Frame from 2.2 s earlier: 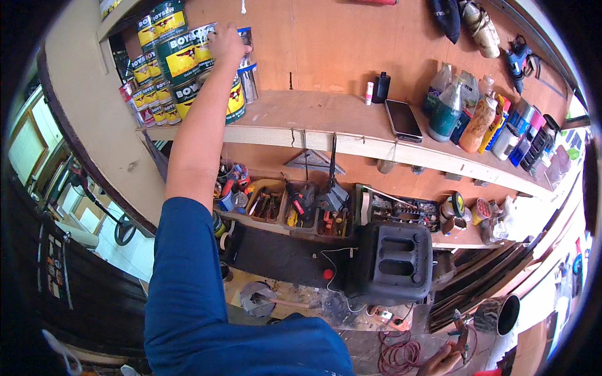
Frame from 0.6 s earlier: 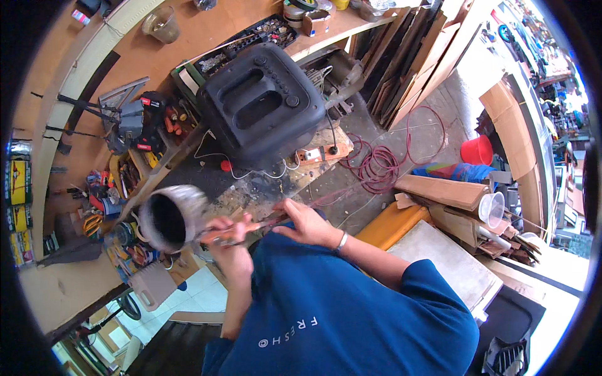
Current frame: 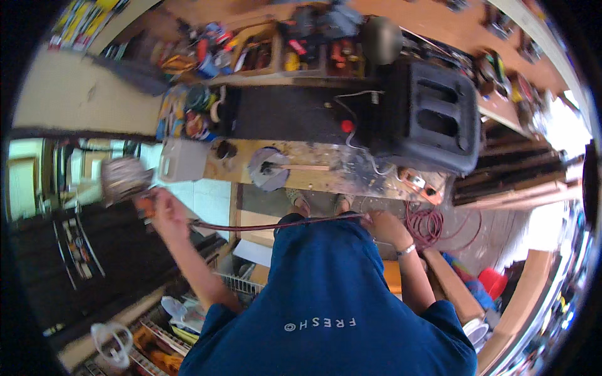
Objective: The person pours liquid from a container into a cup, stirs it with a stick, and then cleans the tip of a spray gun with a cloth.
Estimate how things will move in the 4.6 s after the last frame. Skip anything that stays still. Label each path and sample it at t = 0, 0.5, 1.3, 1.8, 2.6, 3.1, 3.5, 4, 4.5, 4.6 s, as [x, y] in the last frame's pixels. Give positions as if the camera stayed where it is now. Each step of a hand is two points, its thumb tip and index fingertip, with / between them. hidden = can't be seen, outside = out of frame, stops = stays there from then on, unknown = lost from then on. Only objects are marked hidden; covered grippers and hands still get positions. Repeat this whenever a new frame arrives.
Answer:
spray gun with metal cup: [130, 186] [262, 192] [183, 242] [161, 206] [170, 177] [172, 181] [172, 182] [173, 186] stops
white plastic jug: [183, 160] [183, 160] [183, 160] [194, 154] [168, 177] [167, 184] [168, 185] [168, 187] stops
red air hose: [421, 226] [257, 234] [211, 227] [189, 218] [260, 231] stops
left hand: [159, 190]/[161, 193] [252, 199]/[246, 197] [190, 245]/[189, 244] [165, 213]/[167, 212] [163, 183]/[161, 182] [166, 188]/[163, 184] [167, 192]/[163, 187] [168, 196]/[165, 190] stops
right hand: [365, 222]/[369, 215] [230, 215]/[220, 162] [167, 176]/[172, 173] [186, 163]/[194, 158] [160, 190]/[169, 175] [161, 196]/[166, 179] [162, 198]/[167, 183] [162, 199]/[167, 186] stops

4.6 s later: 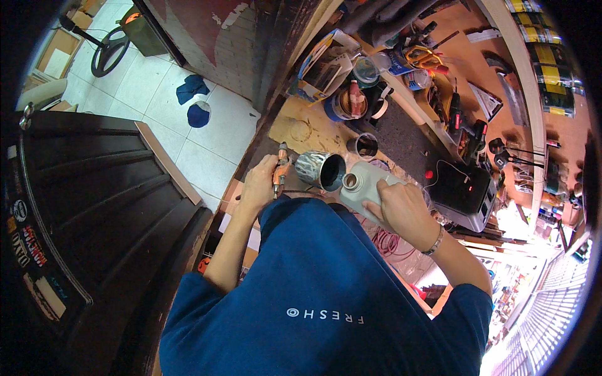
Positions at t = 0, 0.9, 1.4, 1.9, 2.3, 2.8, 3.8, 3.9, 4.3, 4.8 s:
spray gun with metal cup: [308, 167] [309, 167] [249, 157] [253, 177] [289, 188] [293, 194] [357, 201] [370, 192] [391, 189] [403, 199]
white plastic jug: [369, 191] [370, 191] [323, 147] [317, 122] [327, 124] stops
thin paint-stained brush: hidden hidden hidden hidden hidden hidden [456, 129] [458, 139] [451, 204] [437, 217]
left hand: [279, 174]/[279, 164] [286, 173]/[282, 166] [244, 169]/[243, 163] [253, 183]/[251, 180] [301, 181]/[293, 181] [301, 199]/[298, 210] [360, 204]/[348, 194] [368, 194]/[361, 186] [381, 187]/[379, 179] [393, 199]/[392, 191]
right hand: [367, 205]/[386, 196] [370, 205]/[387, 195] [324, 157]/[339, 142] [323, 134]/[329, 114] [351, 146]/[357, 131] [439, 150]/[440, 148] [454, 142]/[454, 135] [457, 161]/[456, 155] [454, 223]/[457, 214] [439, 230]/[441, 220]

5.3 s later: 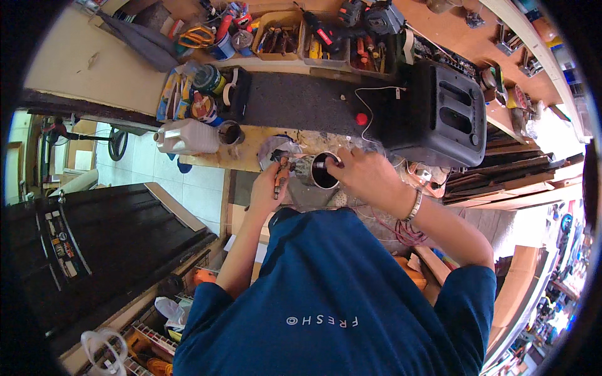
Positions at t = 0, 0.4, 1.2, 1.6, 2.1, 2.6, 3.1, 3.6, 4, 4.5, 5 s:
spray gun with metal cup: [307, 169] [304, 171] [284, 169] [278, 164] [278, 163] [282, 158] [284, 165] stops
thin paint-stained brush: [326, 165] [329, 168] [303, 155] [286, 172] [287, 150] [293, 149] [300, 178] [294, 153] [296, 173] [297, 174] [298, 168]
left hand: [286, 176]/[282, 168] [286, 182]/[281, 174] [264, 179]/[259, 168] [258, 176]/[252, 165] [258, 173]/[254, 163] [259, 172]/[255, 159] [263, 169]/[260, 163] stops
right hand: [346, 177]/[338, 167] [346, 182]/[333, 167] [327, 178]/[312, 161] [306, 188]/[298, 173] [310, 168]/[299, 150] [319, 167]/[303, 150] [311, 195]/[310, 174] [306, 175]/[302, 160] [311, 184]/[303, 171] stops

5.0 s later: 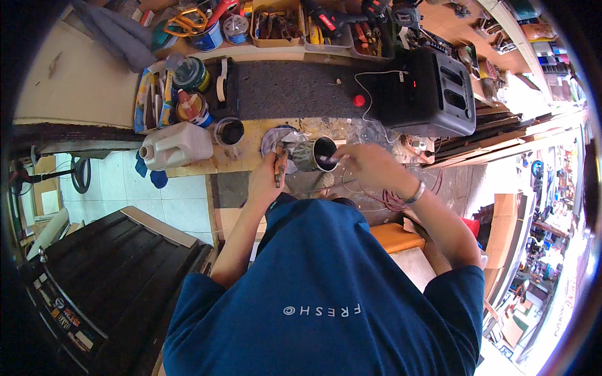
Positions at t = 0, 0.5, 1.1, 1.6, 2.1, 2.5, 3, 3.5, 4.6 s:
spray gun with metal cup: [305, 155] [305, 154] [303, 152] [301, 150] [306, 150] [308, 152] [302, 155] [306, 160] [303, 173]
thin paint-stained brush: [331, 159] [344, 139] [342, 134] [338, 160] [346, 132] [333, 138] [331, 162] [325, 150] [325, 170]
left hand: [285, 164]/[276, 160] [282, 168]/[277, 159] [281, 165]/[276, 154] [279, 163]/[272, 150] [281, 164]/[277, 151] [286, 163]/[279, 156] [283, 163]/[275, 159] [287, 167]/[281, 160] [289, 180]/[282, 184]
right hand: [348, 169]/[338, 158] [374, 155]/[353, 141] [371, 148]/[354, 132] [361, 171]/[347, 157] [375, 139]/[357, 127] [355, 151]/[343, 135] [352, 171]/[342, 160] [354, 157]/[336, 146] [337, 173]/[331, 168]

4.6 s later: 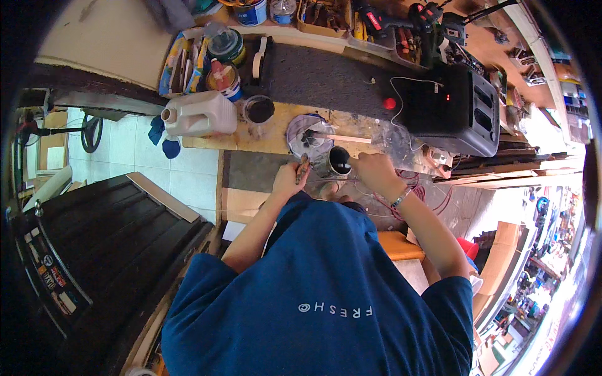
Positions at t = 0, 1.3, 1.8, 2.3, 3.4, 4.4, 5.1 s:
right hand: [360, 170]/[355, 164] [370, 164]/[366, 153] [360, 180]/[357, 170] [369, 168]/[367, 161] [358, 156]/[355, 155] [355, 185]/[354, 172] [352, 162]/[353, 162]

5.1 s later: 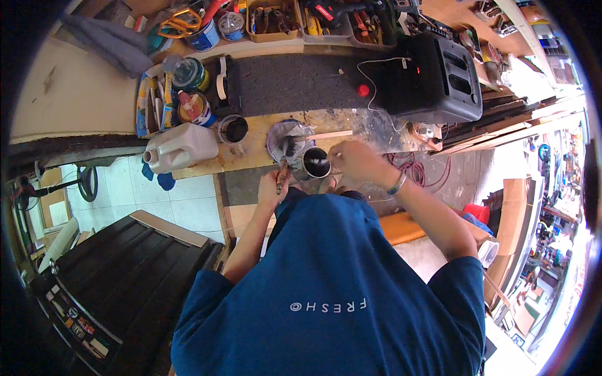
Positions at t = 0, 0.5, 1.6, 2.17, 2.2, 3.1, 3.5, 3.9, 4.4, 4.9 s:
thin paint-stained brush: [325, 161] [318, 151] [322, 158] [329, 149] [334, 156] [324, 168] [320, 150] [341, 155] [322, 155] [343, 158]
right hand: [333, 160]/[334, 159] [343, 159]/[330, 148] [334, 161]/[332, 159] [353, 166]/[344, 153] [355, 169]/[347, 156] [336, 166]/[337, 162] [343, 159]/[332, 147] [356, 154]/[352, 154] [348, 160]/[334, 150] [365, 162]/[368, 167]

